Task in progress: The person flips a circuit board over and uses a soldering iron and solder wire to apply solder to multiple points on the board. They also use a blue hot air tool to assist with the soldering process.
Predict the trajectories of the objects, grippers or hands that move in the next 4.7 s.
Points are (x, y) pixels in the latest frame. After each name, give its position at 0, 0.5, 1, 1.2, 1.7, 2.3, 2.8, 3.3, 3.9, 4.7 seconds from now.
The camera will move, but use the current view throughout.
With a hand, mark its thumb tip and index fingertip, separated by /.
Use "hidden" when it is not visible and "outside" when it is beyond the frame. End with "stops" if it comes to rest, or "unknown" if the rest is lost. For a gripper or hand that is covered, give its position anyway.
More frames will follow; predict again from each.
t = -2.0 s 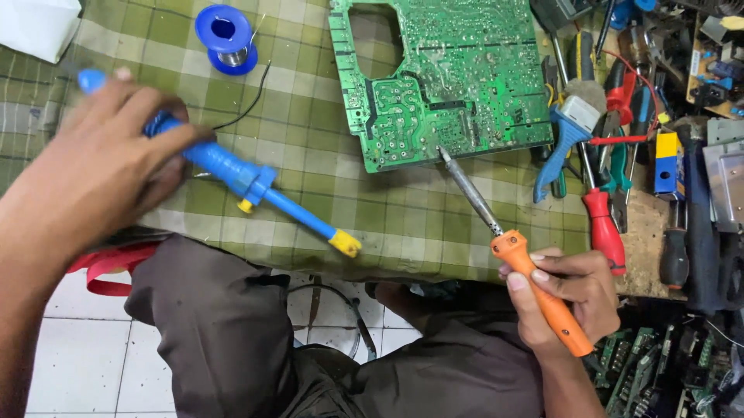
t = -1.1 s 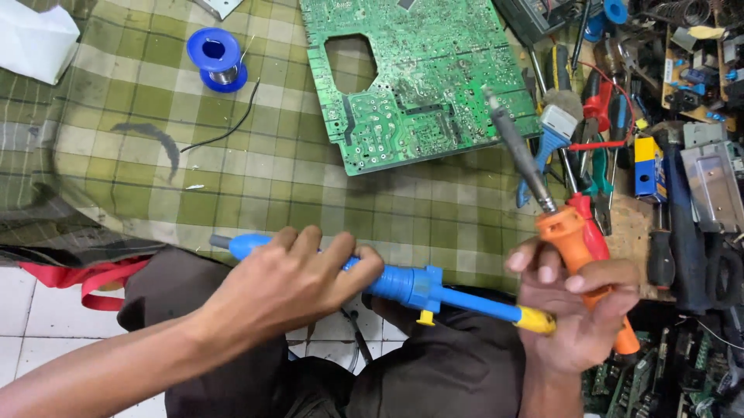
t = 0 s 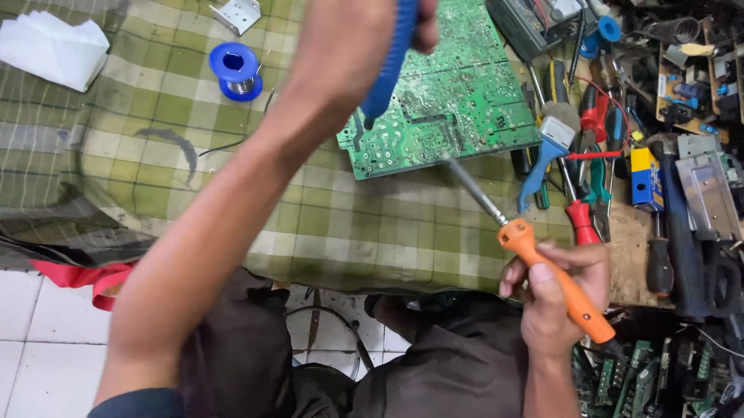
orange-handled soldering iron: (517, 237) (499, 232) (497, 239) (488, 245) (478, 250) (470, 253) (477, 249) stops
blue desoldering pump with yellow plunger: (401, 35) (400, 38) hidden hidden hidden hidden hidden hidden hidden (421, 107)
left hand: outside/(433, 12) outside/(431, 44) (402, 6)/(414, 58) (399, 9)/(417, 69) (400, 11)/(401, 62) (413, 16)/(405, 62) (414, 27)/(400, 60) (419, 27)/(403, 62) (421, 43)/(418, 72) (414, 35)/(400, 72)
right hand: (540, 264)/(553, 258) (521, 255)/(530, 251) (519, 262)/(522, 260) (508, 269)/(512, 272) (494, 275)/(501, 278) (481, 279)/(489, 281) (494, 272)/(497, 276) (484, 276)/(489, 279) (489, 274)/(496, 277) (491, 274)/(498, 276)

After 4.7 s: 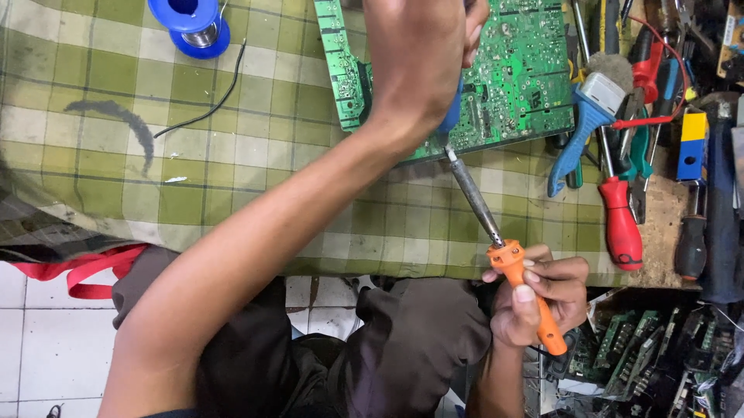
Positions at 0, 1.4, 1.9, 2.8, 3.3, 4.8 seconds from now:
orange-handled soldering iron: (506, 255) (678, 267) outside outside (584, 219) (528, 250)
blue desoldering pump with yellow plunger: (457, 81) hidden (423, 352) (431, 284) outside outside
right hand: (524, 285)/(530, 286) (721, 354)/(696, 307) outside outside (580, 260)/(605, 262) (559, 278)/(568, 277)

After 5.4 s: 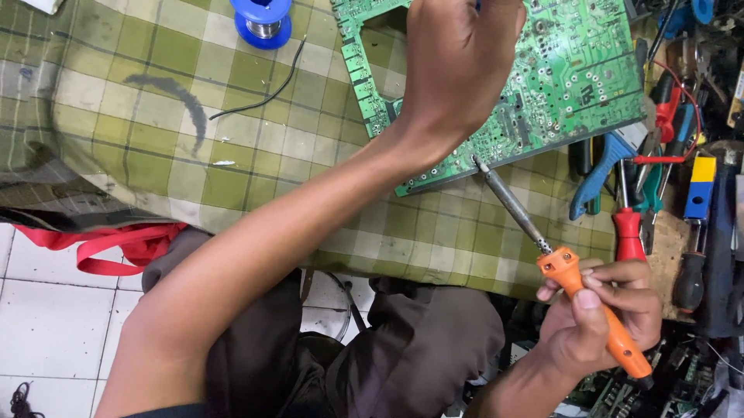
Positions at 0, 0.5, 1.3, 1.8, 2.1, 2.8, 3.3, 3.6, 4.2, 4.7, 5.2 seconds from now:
orange-handled soldering iron: (559, 265) (556, 266) (552, 268) (550, 274) (550, 275) (549, 272) (549, 271) (549, 273) (703, 329) outside (591, 368)
blue desoldering pump with yellow plunger: (477, 6) hidden hidden hidden (482, 128) (470, 73) (466, 78) (461, 90) (697, 71) (432, 346) (404, 377)
right hand: (585, 291)/(591, 297) (579, 295)/(589, 304) (574, 296)/(585, 304) (564, 300)/(575, 306) (565, 301)/(576, 310) (564, 300)/(576, 306) (562, 299)/(576, 307) (562, 300)/(574, 307) (727, 387)/(708, 366) outside outside

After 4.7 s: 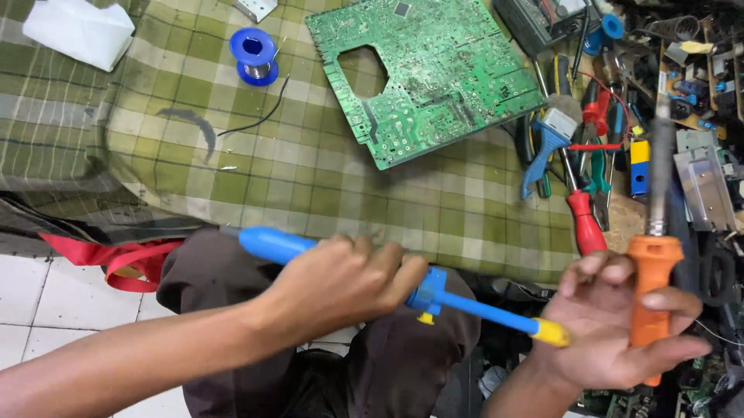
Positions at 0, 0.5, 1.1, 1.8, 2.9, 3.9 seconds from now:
orange-handled soldering iron: (654, 248) (499, 265) (599, 169) (567, 174) (501, 62) (510, 79)
blue desoldering pump with yellow plunger: (389, 280) (367, 307) (347, 182) (340, 178) stops
blue spool of solder wire: (255, 56) (255, 56) (255, 56) (259, 53) (412, 115) (410, 117)
left hand: (393, 255)/(390, 268) (408, 293)/(395, 310) (385, 234)/(373, 180) (288, 74)/(238, 14) (421, 145)/(420, 96) (434, 144)/(415, 103)
right hand: (692, 347)/(642, 299) (499, 334)/(487, 331) (606, 209)/(608, 190) (580, 207)/(585, 198) (455, 131)/(494, 100) (464, 138)/(500, 124)

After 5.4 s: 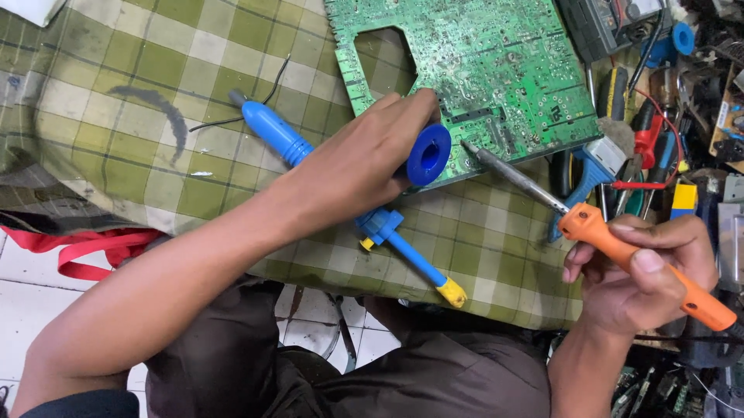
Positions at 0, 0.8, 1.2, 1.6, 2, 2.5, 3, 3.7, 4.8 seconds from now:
left hand: (396, 173)/(424, 137) (396, 163)/(419, 142) (394, 159)/(414, 145) (386, 157)/(415, 140) (387, 150)/(417, 135) (378, 153)/(415, 138) (379, 151)/(414, 137) (389, 151)/(417, 136) (382, 150)/(418, 134)

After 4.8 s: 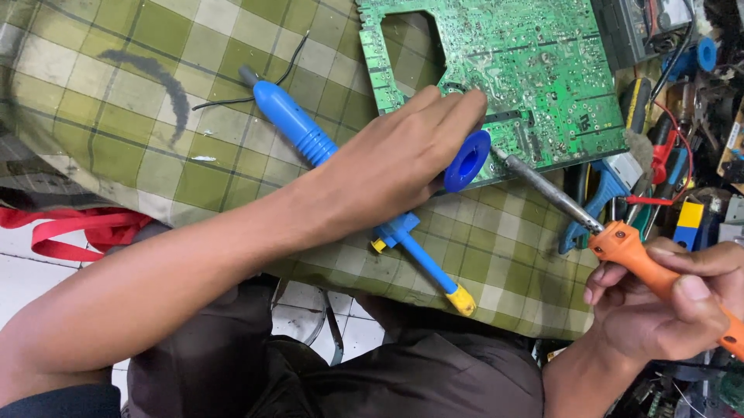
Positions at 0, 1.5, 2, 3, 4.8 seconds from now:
blue spool of solder wire: (462, 160) (461, 156) (461, 155) (463, 158) (267, 9)
left hand: (413, 149)/(461, 136) (406, 146)/(460, 129) (408, 144)/(462, 126) (406, 148)/(462, 131) (286, 34)/(249, 17)
right hand: (685, 280)/(665, 264) (693, 266)/(662, 250) (690, 263)/(663, 248) (690, 277)/(659, 257) (685, 280)/(660, 273)

